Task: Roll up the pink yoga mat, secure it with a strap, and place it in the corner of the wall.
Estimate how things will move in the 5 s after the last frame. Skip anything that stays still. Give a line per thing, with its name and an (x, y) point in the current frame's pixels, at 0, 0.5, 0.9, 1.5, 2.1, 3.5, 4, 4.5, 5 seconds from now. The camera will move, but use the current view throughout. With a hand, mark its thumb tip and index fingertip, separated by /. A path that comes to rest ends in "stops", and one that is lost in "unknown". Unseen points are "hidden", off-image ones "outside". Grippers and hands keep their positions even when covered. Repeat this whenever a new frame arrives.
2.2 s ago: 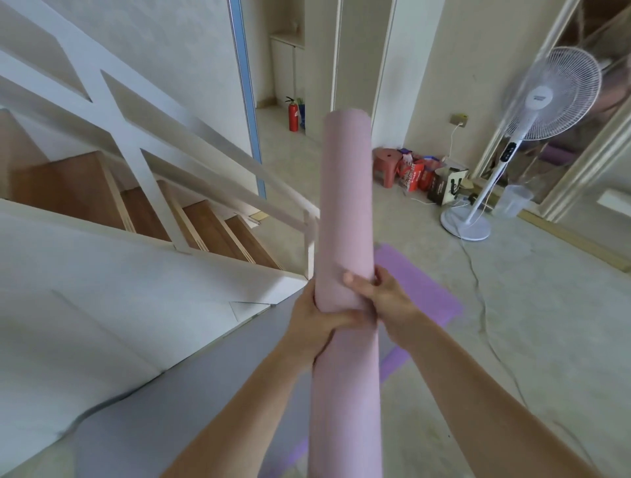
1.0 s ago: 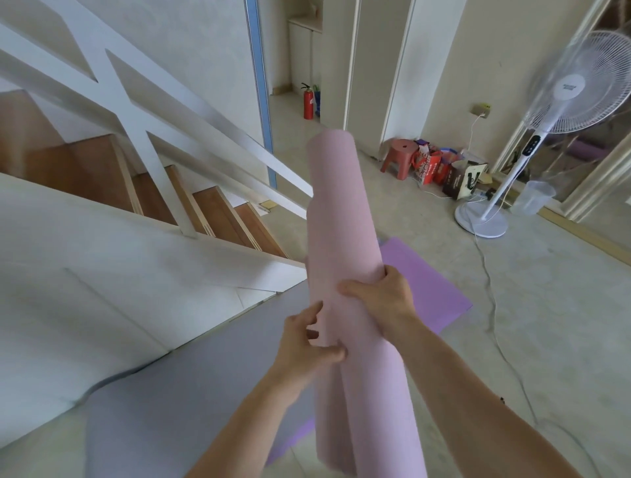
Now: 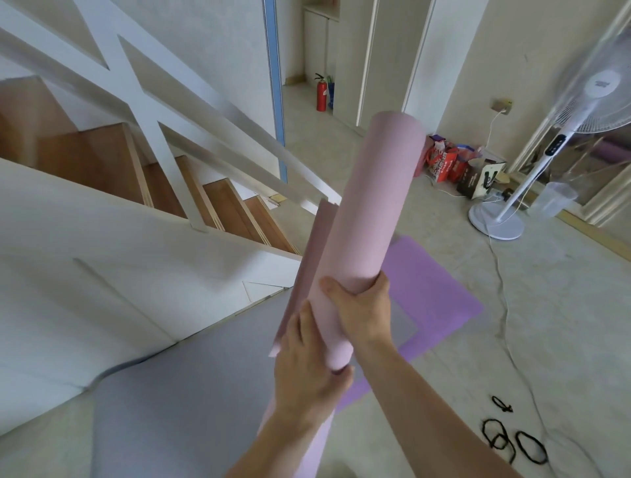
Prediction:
pink yoga mat: (343, 286) (341, 284) (333, 259) (349, 269) (354, 250) (331, 255) (333, 311) (346, 298) (369, 334)
left hand: (359, 370)/(312, 303) (333, 352)/(337, 312) (370, 348)/(304, 293) (355, 355)/(308, 277) (352, 356)/(310, 275) (362, 339)/(287, 284) (331, 395)/(318, 314) (343, 405)/(305, 311) (341, 251)/(349, 262)
right hand: (319, 281)/(364, 268) (332, 259)/(349, 245) (301, 266)/(367, 233) (330, 253)/(371, 235) (359, 247)/(365, 226) (296, 256)/(367, 231) (351, 275)/(341, 260) (374, 282)/(384, 251) (355, 368)/(384, 301)

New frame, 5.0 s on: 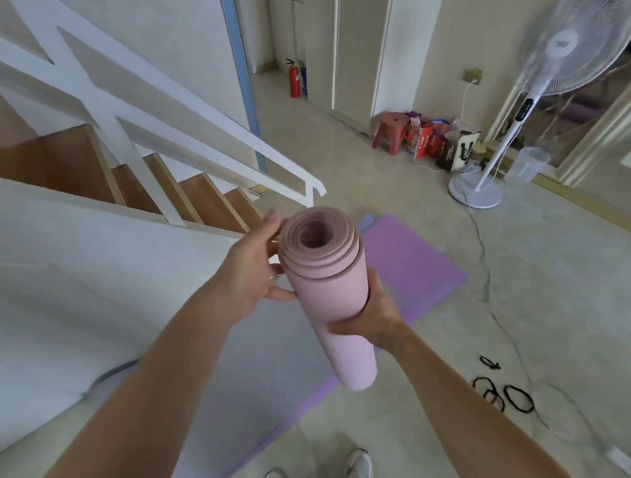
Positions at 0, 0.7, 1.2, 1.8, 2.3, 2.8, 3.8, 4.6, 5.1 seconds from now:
pink yoga mat: (333, 296) (433, 368) (428, 377) (440, 378) (443, 372) (428, 353) (443, 332) (402, 286) (300, 317)
black elastic loop strap: (494, 401) (494, 401) (494, 401) (494, 401) (494, 401) (494, 401) (495, 386) (413, 263) (292, 302)
left hand: (292, 216)/(305, 228) (427, 362)/(420, 355) (433, 373)/(424, 353) (451, 372)/(439, 362) (410, 389)/(436, 342) (436, 374)/(448, 346) (459, 362)/(468, 338) (403, 314)/(388, 282) (314, 332)/(294, 310)
right hand: (326, 331)/(351, 267) (441, 340)/(431, 351) (450, 355)/(447, 371) (449, 357)/(451, 364) (460, 375)/(460, 358) (477, 373)/(479, 365) (487, 387)/(488, 385) (413, 271)/(410, 264) (300, 304)/(294, 306)

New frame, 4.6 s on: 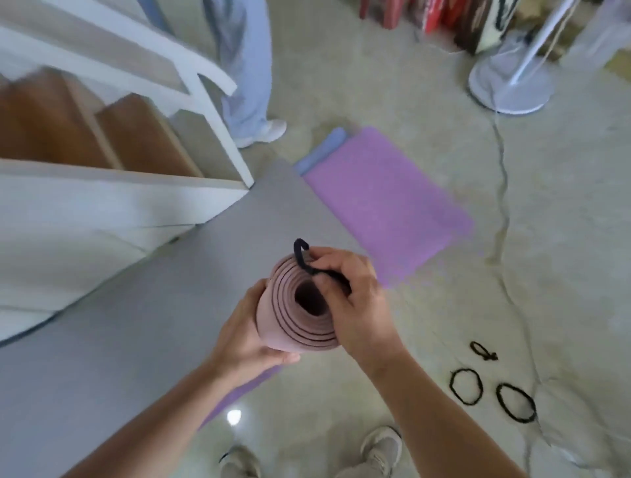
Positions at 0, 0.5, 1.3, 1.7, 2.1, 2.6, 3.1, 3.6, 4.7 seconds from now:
pink yoga mat: (299, 306) (88, 357) (86, 316) (89, 303) (100, 304) (109, 320) (120, 306) (136, 299) (185, 279)
black elastic loop strap: (311, 264) (68, 330) (80, 318) (112, 297) (101, 317) (100, 300) (129, 306) (142, 319) (191, 291)
left hand: (301, 360)/(283, 284) (105, 393)/(98, 331) (60, 287)/(61, 278) (91, 325)/(74, 283) (90, 310)/(83, 284) (60, 314)/(84, 312) (52, 299)/(84, 296) (77, 287)/(101, 288) (161, 291)/(161, 294)
right hand: (320, 278)/(309, 265) (82, 332)/(74, 335) (83, 295)/(64, 297) (107, 273)/(106, 271) (93, 287)/(98, 287) (81, 268)/(115, 269) (149, 290)/(141, 302) (164, 324)/(170, 315) (218, 284)/(214, 287)

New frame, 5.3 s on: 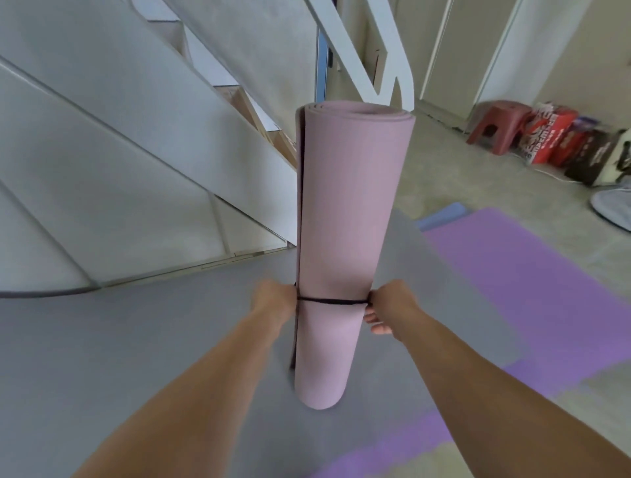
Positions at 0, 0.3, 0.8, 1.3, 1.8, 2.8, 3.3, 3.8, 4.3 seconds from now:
pink yoga mat: (338, 261) (327, 266) (335, 266) (292, 228) outside hidden hidden hidden outside
black elastic loop strap: (333, 301) (323, 315) (325, 334) (288, 290) outside hidden hidden hidden outside
left hand: (289, 290)/(289, 292) (285, 294)/(311, 266) (314, 332)/(317, 273) (257, 226)/(254, 197) unknown
right hand: (372, 304)/(368, 308) (361, 301)/(344, 265) (333, 359)/(320, 296) (277, 236)/(259, 186) unknown

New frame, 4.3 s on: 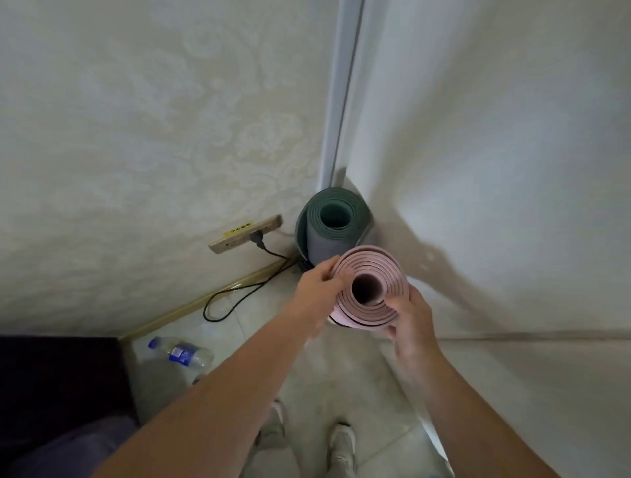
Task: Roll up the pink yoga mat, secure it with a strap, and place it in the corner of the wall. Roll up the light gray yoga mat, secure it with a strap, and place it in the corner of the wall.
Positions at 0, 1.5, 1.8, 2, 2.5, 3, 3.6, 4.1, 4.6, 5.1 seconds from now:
pink yoga mat: (367, 291) (353, 274) (353, 274) (353, 274) (353, 274) (353, 274) hidden hidden hidden hidden
black elastic loop strap: (340, 324) (349, 312) (349, 312) (349, 312) (349, 312) (349, 312) hidden hidden hidden hidden
left hand: (349, 272)/(351, 262) (252, 316)/(264, 321) outside outside unknown
right hand: (383, 298)/(383, 281) (396, 306)/(394, 330) outside outside unknown

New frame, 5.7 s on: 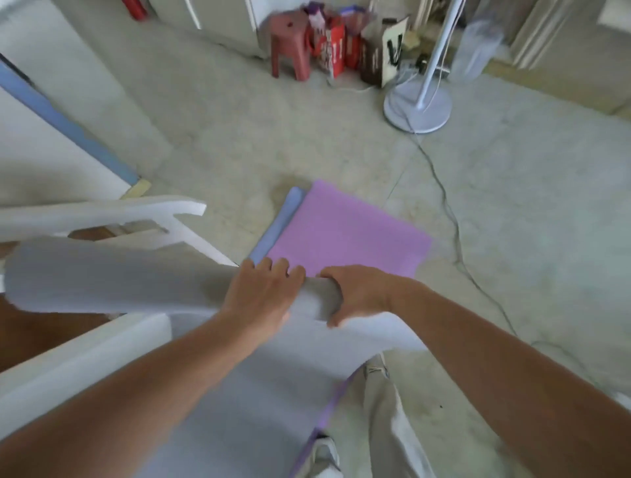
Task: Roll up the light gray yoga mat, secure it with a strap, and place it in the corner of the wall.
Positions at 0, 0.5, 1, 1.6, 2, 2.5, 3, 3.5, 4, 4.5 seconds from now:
light gray yoga mat: (246, 340) outside hidden hidden hidden hidden hidden hidden hidden hidden
left hand: (269, 324)/(283, 285) outside unknown
right hand: (327, 323)/(317, 280) outside unknown

